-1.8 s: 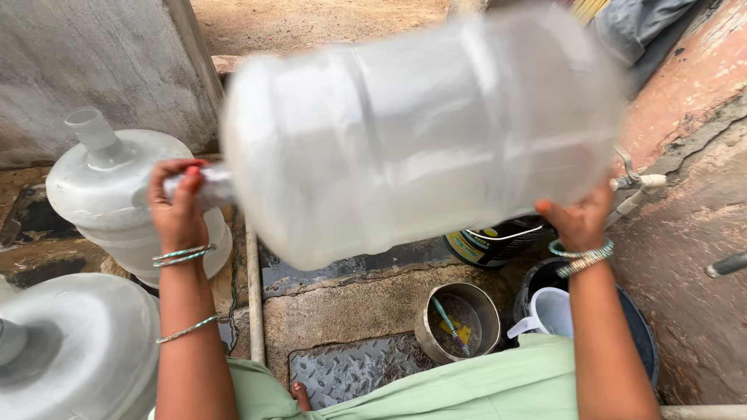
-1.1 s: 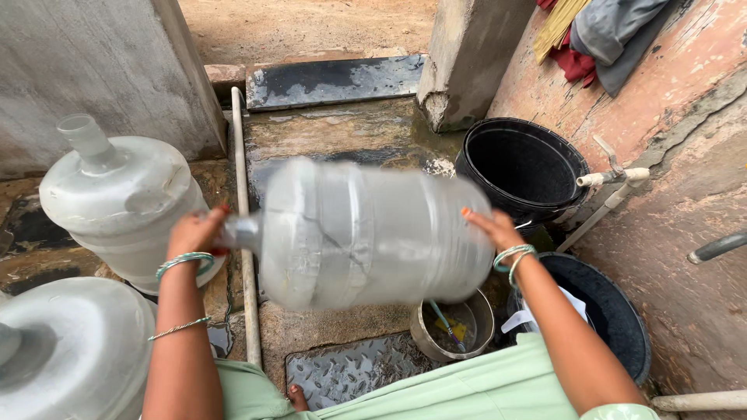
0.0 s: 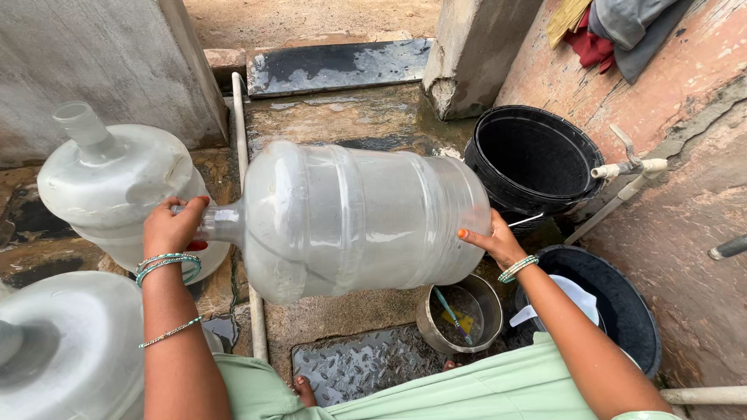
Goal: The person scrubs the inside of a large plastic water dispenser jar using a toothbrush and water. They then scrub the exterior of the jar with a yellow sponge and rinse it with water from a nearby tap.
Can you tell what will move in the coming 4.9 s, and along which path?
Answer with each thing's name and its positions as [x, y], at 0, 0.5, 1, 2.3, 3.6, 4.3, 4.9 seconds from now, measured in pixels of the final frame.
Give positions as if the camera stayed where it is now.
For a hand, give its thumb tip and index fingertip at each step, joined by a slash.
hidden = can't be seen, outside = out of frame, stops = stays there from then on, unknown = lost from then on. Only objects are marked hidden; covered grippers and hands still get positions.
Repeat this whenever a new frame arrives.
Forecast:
large clear plastic water jar: [362, 222] [354, 236] [415, 139] [364, 223] [359, 242] [383, 243] [378, 171]
left hand: [205, 198]/[192, 207] [206, 202]/[191, 215] [94, 171]/[103, 174] [185, 183]/[186, 195] [210, 212]/[209, 226] [223, 223]/[220, 242] [143, 177]/[170, 187]
right hand: [464, 233]/[474, 208] [458, 240]/[460, 224] [530, 223]/[562, 175] [471, 230]/[476, 217] [453, 229]/[454, 226] [473, 219]/[485, 211] [512, 203]/[529, 165]

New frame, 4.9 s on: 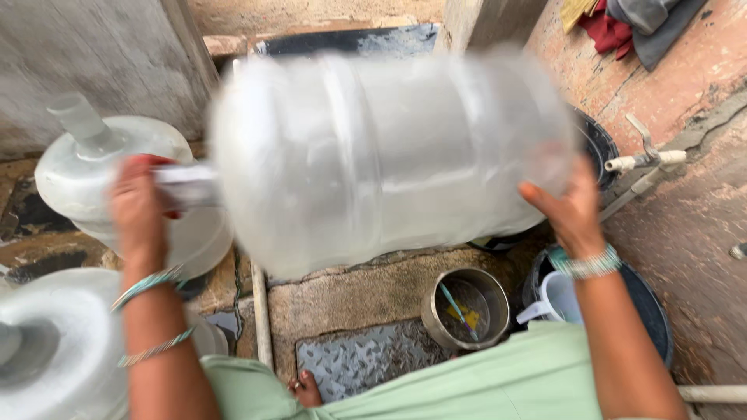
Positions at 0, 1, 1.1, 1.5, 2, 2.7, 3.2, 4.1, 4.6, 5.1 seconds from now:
large clear plastic water jar: [385, 157] [405, 121] [398, 141] [397, 217] [400, 151] [373, 115] [384, 180] [400, 169] [372, 153] [375, 175]
left hand: [140, 162]/[170, 172] [99, 160]/[108, 141] [120, 158]/[126, 141] [248, 189]/[249, 213] [108, 147]/[140, 144] [107, 153]/[115, 147] [207, 168]/[216, 183] [218, 157]/[237, 181] [82, 169]/[107, 161] [176, 155]/[198, 147]
right hand: [526, 192]/[545, 152] [524, 204]/[563, 162] [509, 213]/[547, 172] [489, 193]/[488, 191] [491, 224]/[523, 186] [508, 193]/[536, 153] [491, 197]/[507, 177] [513, 199]/[528, 175] [522, 235]/[561, 192] [487, 212]/[495, 189]

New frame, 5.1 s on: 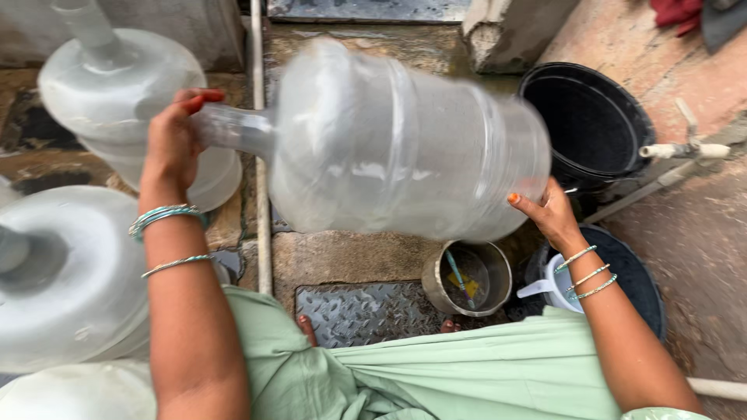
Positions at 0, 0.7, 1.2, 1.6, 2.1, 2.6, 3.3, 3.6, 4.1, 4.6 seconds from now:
large clear plastic water jar: [403, 146] [385, 193] [394, 175] [447, 104] [449, 86] [426, 149] [449, 117] [412, 180] [433, 131] [343, 169]
left hand: [194, 97]/[218, 91] [169, 81]/[224, 116] [217, 114]/[220, 127] [140, 93]/[143, 90] [185, 82]/[187, 86] [242, 112]/[262, 138] [186, 103]/[192, 99] [253, 126]/[260, 145] [167, 93]/[171, 91] unknown
right hand: [512, 198]/[521, 176] [518, 197]/[511, 200] [517, 173]/[512, 171] [537, 188]/[574, 151] [596, 176]/[631, 129] [541, 176]/[560, 159] [544, 189]/[582, 158] [530, 167]/[530, 180] [551, 200]/[581, 173] [468, 211]/[459, 218]

